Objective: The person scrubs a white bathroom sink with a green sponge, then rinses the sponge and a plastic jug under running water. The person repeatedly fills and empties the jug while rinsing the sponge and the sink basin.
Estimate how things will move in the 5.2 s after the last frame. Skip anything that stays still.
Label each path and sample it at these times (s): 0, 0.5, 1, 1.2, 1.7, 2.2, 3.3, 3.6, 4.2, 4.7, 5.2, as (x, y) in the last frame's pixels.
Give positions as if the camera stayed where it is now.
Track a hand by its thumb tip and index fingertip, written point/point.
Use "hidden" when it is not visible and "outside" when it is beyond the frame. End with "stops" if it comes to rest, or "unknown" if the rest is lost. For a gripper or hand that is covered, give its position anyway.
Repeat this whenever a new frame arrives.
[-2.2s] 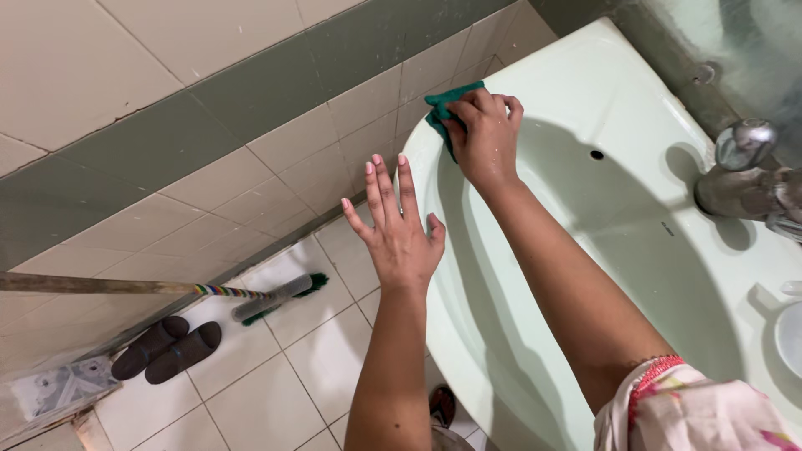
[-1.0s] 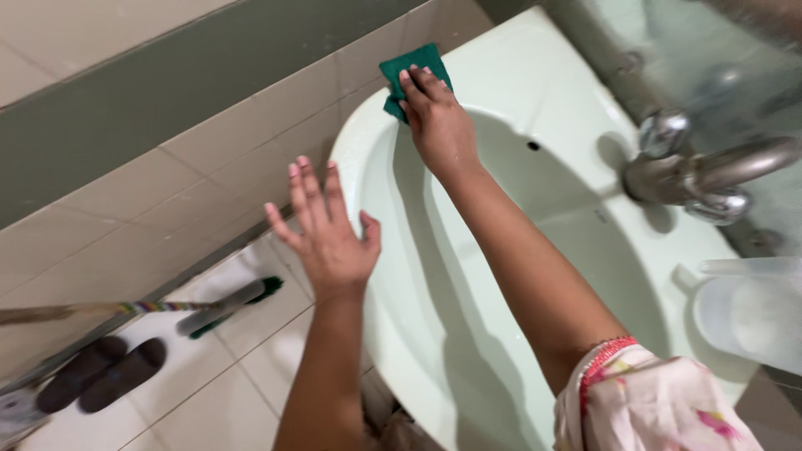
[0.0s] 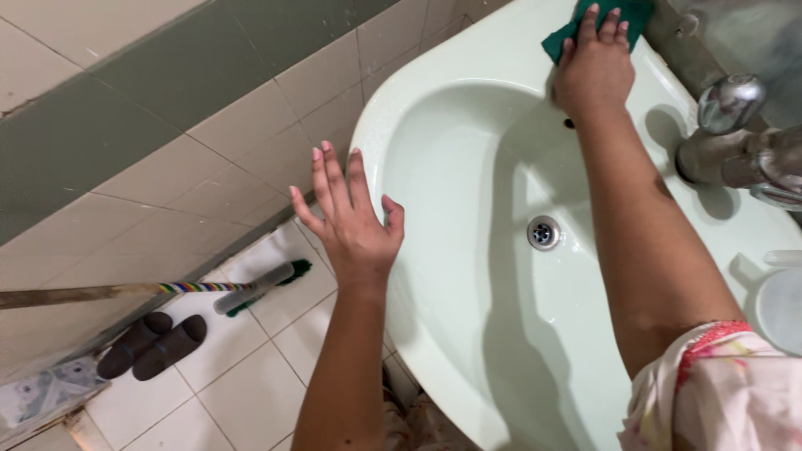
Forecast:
green scouring sponge: (599, 25) (514, 25) (565, 55) (542, 54) (577, 62) (532, 45) (612, 42) (602, 12) (616, 36) (646, 126) (590, 111)
right hand: (569, 45)/(593, 7) (506, 41)/outside (538, 75)/(565, 40) (518, 69)/(537, 36) (549, 74)/(574, 44) (511, 54)/(532, 23) (582, 53)/(613, 22) (575, 25)/outside (594, 53)/(622, 20) (620, 129)/(660, 111) (560, 131)/(595, 95)

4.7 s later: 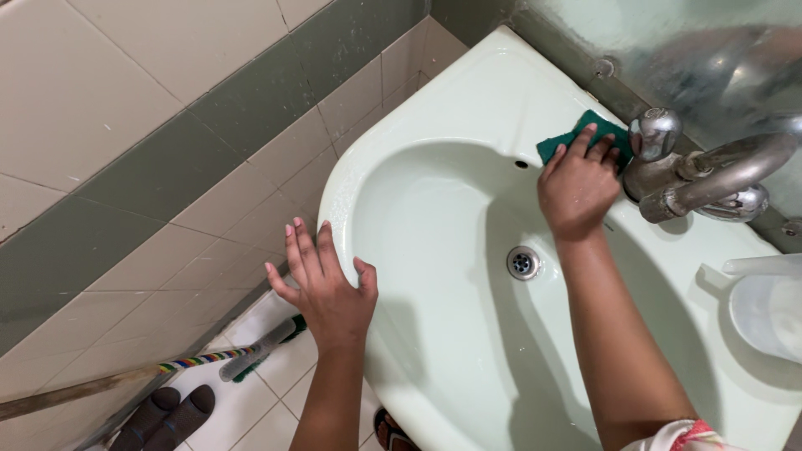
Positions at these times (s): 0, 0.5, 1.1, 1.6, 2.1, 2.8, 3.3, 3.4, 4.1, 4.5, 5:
green scouring sponge: (586, 142) (531, 140) (554, 170) (491, 168) (513, 222) (474, 217) (387, 190) (388, 182) (475, 206) (425, 223) (452, 254)
right hand: (564, 149)/(595, 125) (510, 162)/(531, 125) (561, 211)/(541, 175) (510, 201)/(485, 171) (517, 252)/(503, 218) (465, 242)/(464, 200) (408, 229)/(387, 178) (405, 215)/(385, 169) (450, 229)/(469, 193) (405, 257)/(416, 216) (416, 273)/(446, 240)

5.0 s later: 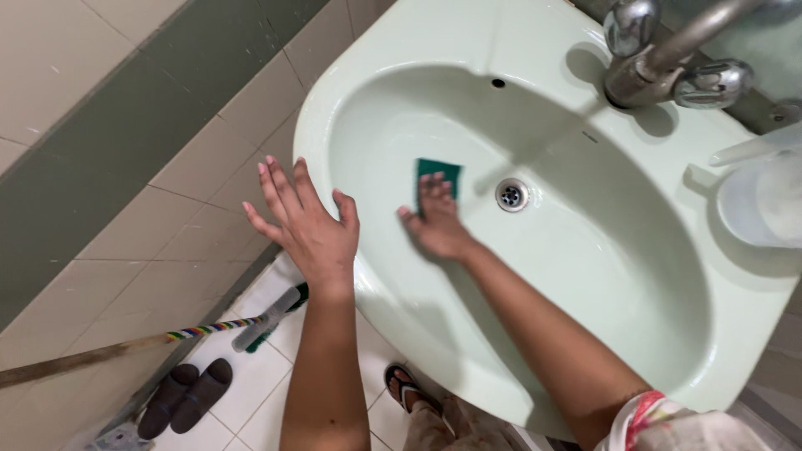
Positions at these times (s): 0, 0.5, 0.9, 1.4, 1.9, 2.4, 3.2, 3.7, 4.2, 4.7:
green scouring sponge: (437, 184) (420, 222) (420, 222) (420, 222) (403, 223) (386, 224) (433, 217) (432, 225) (493, 241) (557, 271)
left hand: (335, 196)/(298, 161) (335, 197)/(301, 166) (340, 198)/(310, 165) (338, 196)/(305, 164) (339, 189)/(293, 160) (331, 191)/(298, 157) (337, 194)/(325, 167) (407, 216)/(402, 202) (438, 246)/(418, 216) (439, 257)/(418, 215)
right hand: (401, 205)/(431, 172) (367, 329)/(362, 322) (380, 447)/(395, 439) (408, 410)/(400, 395) (354, 241)/(329, 217) (390, 248)/(390, 213) (415, 236)/(435, 199) (416, 249)/(426, 215) (461, 259)/(487, 230) (528, 294)/(550, 258)

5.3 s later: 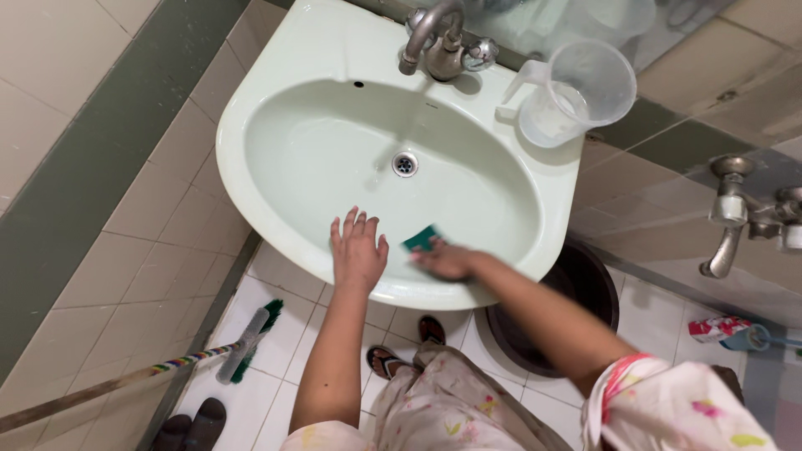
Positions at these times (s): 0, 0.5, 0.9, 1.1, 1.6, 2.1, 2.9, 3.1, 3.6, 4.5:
green scouring sponge: (425, 243) (402, 252) (476, 242) (444, 254) (496, 229) (473, 257) (551, 149) (540, 136) (525, 105) (509, 97)
clear plastic jug: (573, 96) (573, 96) (573, 96) (573, 96) (573, 96) (573, 96) (488, 155) (487, 161) (484, 113) (366, 152)
left hand: (381, 238)/(374, 221) (384, 258)/(383, 247) (401, 257)/(400, 246) (416, 247)/(413, 238) (474, 219)/(467, 202) (602, 153)/(593, 106) (525, 191)/(500, 181) (525, 198)/(503, 180) (527, 146)/(513, 124) (393, 172)/(372, 171)
right hand: (409, 257)/(414, 248) (389, 266)/(383, 263) (471, 251)/(459, 241) (446, 274)/(430, 261) (505, 240)/(502, 240) (491, 260)/(480, 255) (557, 170)/(554, 159) (544, 153)/(547, 141) (514, 141)/(510, 120) (501, 122)/(496, 94)

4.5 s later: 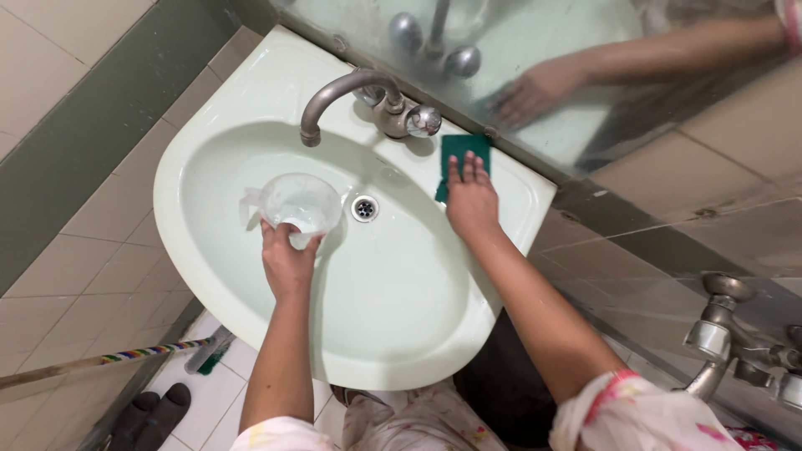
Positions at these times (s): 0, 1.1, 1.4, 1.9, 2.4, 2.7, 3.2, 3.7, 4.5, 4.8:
green scouring sponge: (464, 164) (467, 158) (461, 143) (506, 164) (503, 167) (527, 184) (471, 149) (540, 189) (519, 207) (501, 256)
clear plastic jug: (297, 209) (333, 205) stops
left hand: (320, 236)/(294, 234) (318, 256)/(305, 218) (325, 262)/(316, 223) (383, 260)/(375, 233) (468, 272)/(459, 244) (468, 281)/(455, 254) (476, 290)/(464, 264) (478, 297)/(465, 270) (434, 334)/(428, 313) (406, 350)/(402, 331)
right hand: (455, 189)/(453, 156) (444, 173)/(455, 150) (447, 159)/(452, 138) (487, 177)/(500, 159) (485, 185)/(496, 163) (507, 201)/(518, 181) (461, 171)/(470, 144) (523, 206)/(531, 186) (505, 226)/(507, 203) (493, 278)/(492, 257)

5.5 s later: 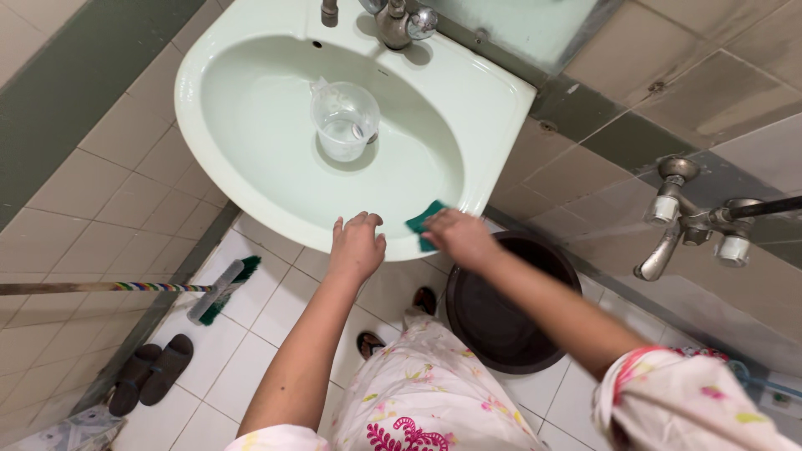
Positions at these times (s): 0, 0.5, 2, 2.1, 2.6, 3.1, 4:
green scouring sponge: (430, 225) (398, 230) (468, 111) (461, 103) (476, 89) stops
left hand: (379, 237)/(378, 224) (362, 233)/(361, 220) (383, 197)/(381, 187) (384, 196)/(383, 187) (387, 178)/(384, 169) (368, 130)/(365, 123) (353, 66)/(362, 67)
right hand: (425, 237)/(429, 226) (387, 236)/(395, 235) (458, 124)/(463, 105) (455, 117)/(456, 96) (433, 1)/(431, 25) (421, 29)/(407, 13) (411, 22)/outside

